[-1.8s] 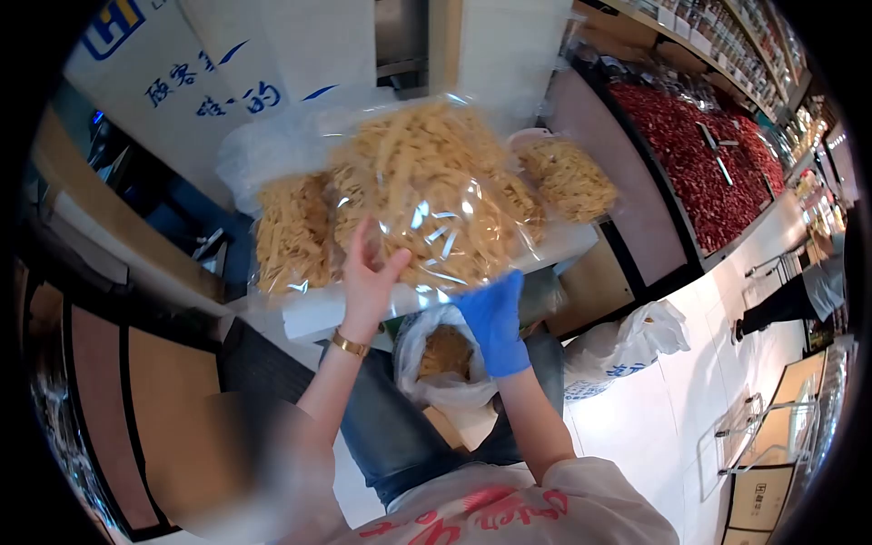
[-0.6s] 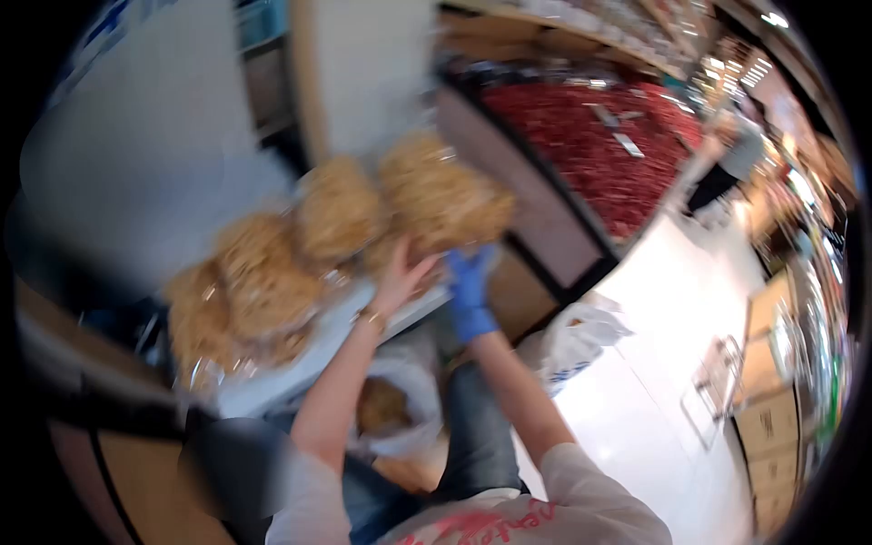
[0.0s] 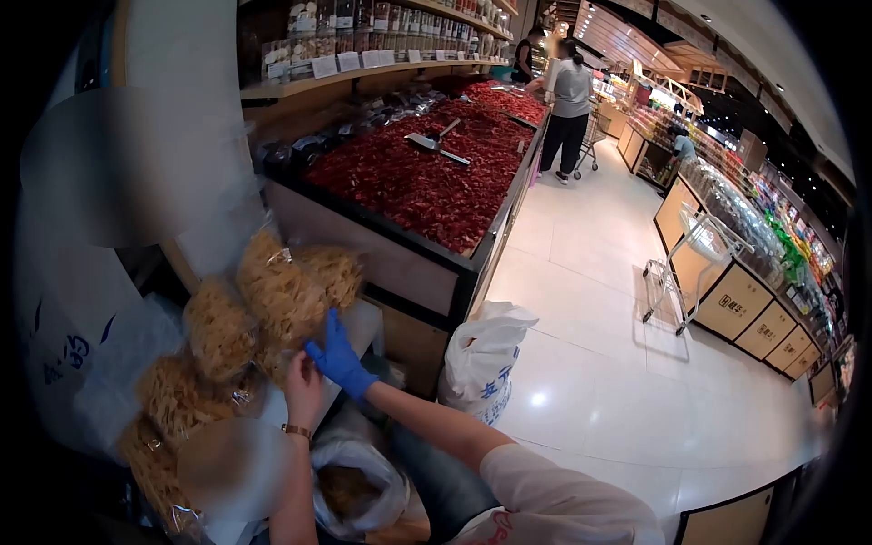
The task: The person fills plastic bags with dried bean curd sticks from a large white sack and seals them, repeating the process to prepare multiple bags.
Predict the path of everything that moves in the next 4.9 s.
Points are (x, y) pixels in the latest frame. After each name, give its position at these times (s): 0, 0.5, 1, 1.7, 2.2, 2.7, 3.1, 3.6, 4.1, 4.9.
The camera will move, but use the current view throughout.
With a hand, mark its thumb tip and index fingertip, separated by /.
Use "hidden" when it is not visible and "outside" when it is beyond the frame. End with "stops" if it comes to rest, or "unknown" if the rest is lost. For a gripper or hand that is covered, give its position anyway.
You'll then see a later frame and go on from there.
clear plastic zip bag: hidden hidden hidden hidden hidden (376, 385) (391, 437) (399, 460) (354, 499) (370, 500)
left hand: (318, 365)/(311, 353) (309, 376)/(305, 352) (339, 449)/(337, 437) (319, 516)/(315, 506) (305, 528)/(294, 518) (320, 516)/(304, 504) (347, 489)/(333, 476) (365, 499)/(371, 492) (385, 504)/(379, 512) (404, 522)/(399, 533)
right hand: (306, 341)/(333, 306) (302, 360)/(318, 324) (430, 402)/(424, 388) (384, 381)/(371, 375) (371, 418)/(364, 393) (378, 407)/(377, 406) (405, 409)/(403, 404) (430, 404)/(426, 394) (372, 504)/(369, 499) (397, 516)/(394, 510)

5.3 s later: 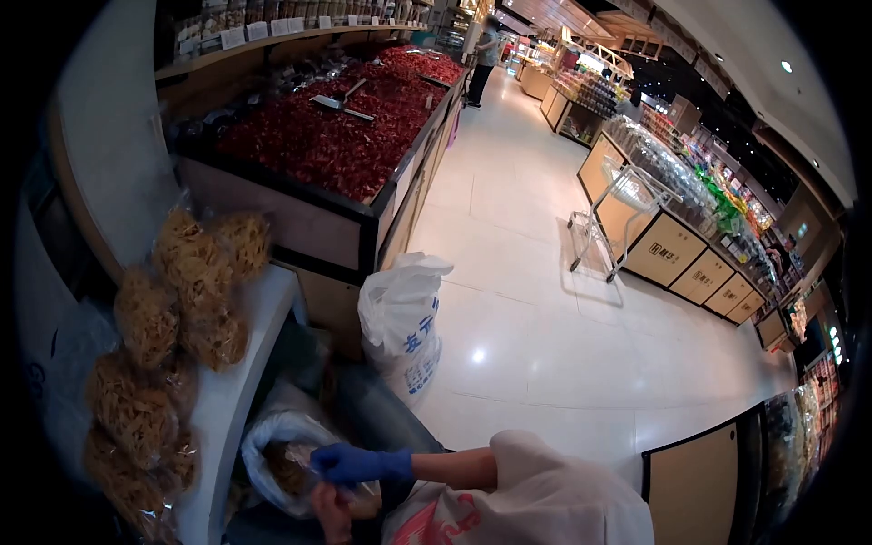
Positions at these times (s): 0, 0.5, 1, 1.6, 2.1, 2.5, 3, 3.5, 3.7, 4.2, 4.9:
clear plastic zip bag: (308, 466) (309, 472) (300, 463) (306, 468) (311, 462) (301, 465) (327, 425) (308, 447) (322, 462) (313, 467) (304, 472)
left hand: (327, 479)/(336, 487) (349, 489)/(342, 500) (322, 476)/(323, 493) (341, 480)/(335, 475) (337, 485)/(331, 491) (344, 477)/(337, 487) (392, 481)/(388, 483) (379, 502)/(374, 502) (269, 487)/(244, 473) (284, 498)/(267, 492) (265, 490)/(258, 493)
right hand: (325, 472)/(316, 469) (343, 490)/(324, 483) (326, 473)/(313, 462) (327, 482)/(324, 475) (335, 479)/(327, 485) (328, 463)/(310, 469) (309, 433)/(286, 436) (321, 435)/(284, 427) (340, 445)/(294, 439) (357, 468)/(304, 439) (297, 476)/(272, 447)

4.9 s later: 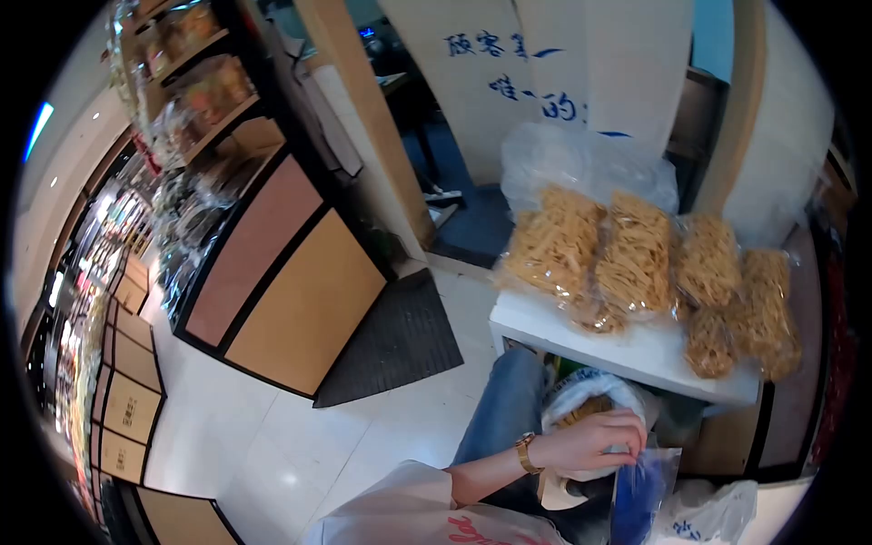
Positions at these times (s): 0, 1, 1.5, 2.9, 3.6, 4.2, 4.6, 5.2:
clear plastic zip bag: (643, 497) (592, 498) (579, 456) (527, 460) (535, 414) (542, 409) (552, 410) (530, 394)
left hand: (630, 463)/(626, 454) (564, 474)/(549, 466) (524, 421)/(512, 420) (515, 478)/(553, 434) (524, 426)/(548, 386) (536, 422)/(556, 383) (552, 426)/(571, 383) (572, 414)/(590, 374)
right hand: (639, 490)/(652, 452) (572, 475)/(583, 449) (575, 477)/(588, 444) (620, 466)/(609, 453) (588, 401)/(597, 386) (562, 417)/(572, 406) (589, 425)/(599, 410) (606, 416)/(604, 401)

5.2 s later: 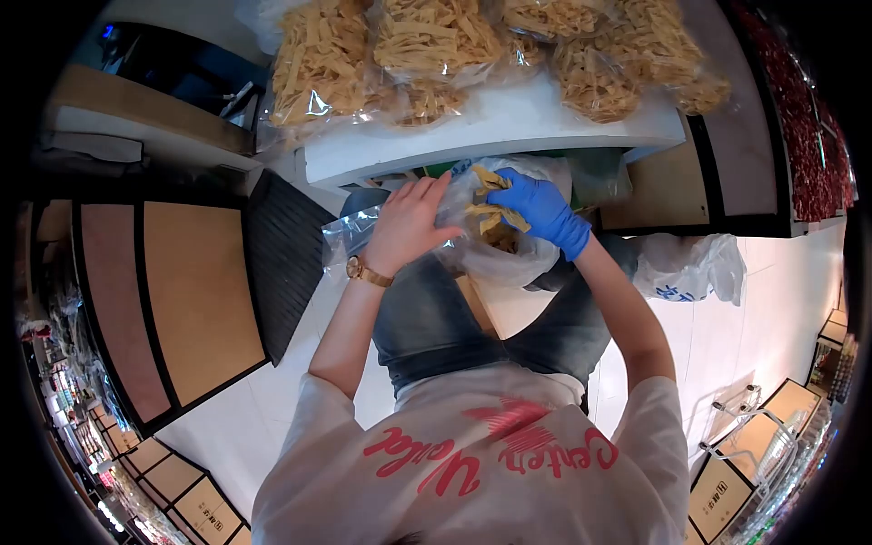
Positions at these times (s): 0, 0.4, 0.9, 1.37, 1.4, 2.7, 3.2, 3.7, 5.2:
clear bag filled with bean curd sticks: (436, 35) (436, 35) (436, 35) (436, 35) (436, 35) (436, 35) (436, 35) (436, 35) (394, 20)
clear plastic zip bag: (388, 234) (391, 231) (392, 224) (376, 224) (374, 225) (267, 175) (223, 161) (247, 126) (288, 89)
handful of dried bean curd sticks: (493, 202) (477, 194) (484, 203) (509, 205) (509, 207) hidden hidden hidden hidden
left hand: (454, 229)/(446, 172) (463, 220)/(448, 159) (462, 225)/(452, 160) (441, 217)/(424, 156) (437, 216)/(420, 155) (262, 221)/(256, 202) (225, 190)/(221, 184) (235, 149)/(236, 142) (279, 101)/(273, 94)
right hand: (502, 209)/(488, 193) (494, 210)/(463, 181) (495, 218)/(462, 191) (506, 219)/(488, 182) (508, 219)/(491, 183) (299, 171)/(291, 169) (353, 202)/(346, 202) (385, 205)/(381, 204) (323, 76)/(296, 71)

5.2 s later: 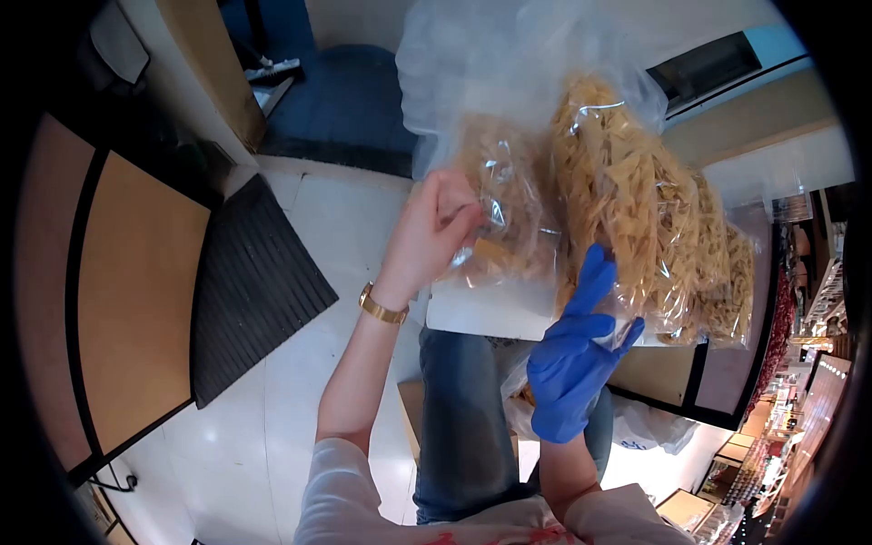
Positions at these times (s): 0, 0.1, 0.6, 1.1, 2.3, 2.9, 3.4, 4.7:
clear bag filled with bean curd sticks: (620, 198) (615, 202) (661, 249) stops
clear plastic zip bag: (501, 204) (500, 205) (331, 301) (566, 439) (525, 425) (605, 432) (640, 425) (662, 437)
left hand: (472, 207)/(466, 186) (470, 211)/(466, 186) (352, 368)/(327, 343) (552, 451)/(552, 428) (535, 371)/(530, 382) (581, 439)/(575, 428) (607, 450)/(607, 443) (624, 459)/(617, 458)
right hand: (645, 316)/(595, 249) (642, 319)/(593, 253) (552, 352)/(517, 326) (609, 419)/(597, 418) (558, 398)/(554, 400) (637, 431)/(633, 420) (621, 471)/(623, 449) (649, 474)/(653, 454)

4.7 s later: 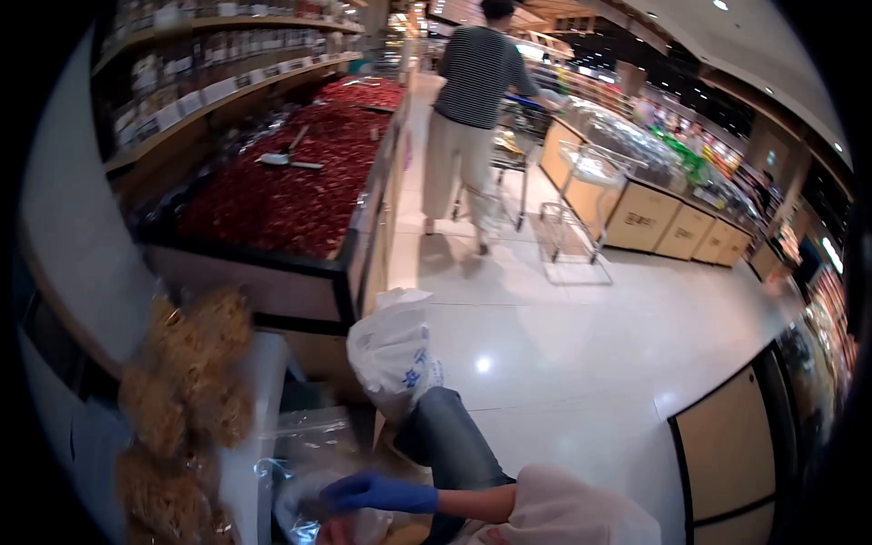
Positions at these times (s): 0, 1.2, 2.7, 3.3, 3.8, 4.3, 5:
clear plastic zip bag: (311, 470) (327, 512) (329, 507) (324, 508) (326, 509) (323, 476) (323, 516)
left hand: (331, 522)/(338, 520) outside outside outside outside (303, 533)/(304, 535) (289, 541)/(284, 538)
right hand: (344, 499)/(325, 489) (334, 494)/(331, 475) (355, 482)/(347, 493) (352, 478)/(336, 487) (343, 473)/(337, 473) (347, 459)/(344, 464) (347, 469)/(337, 441)

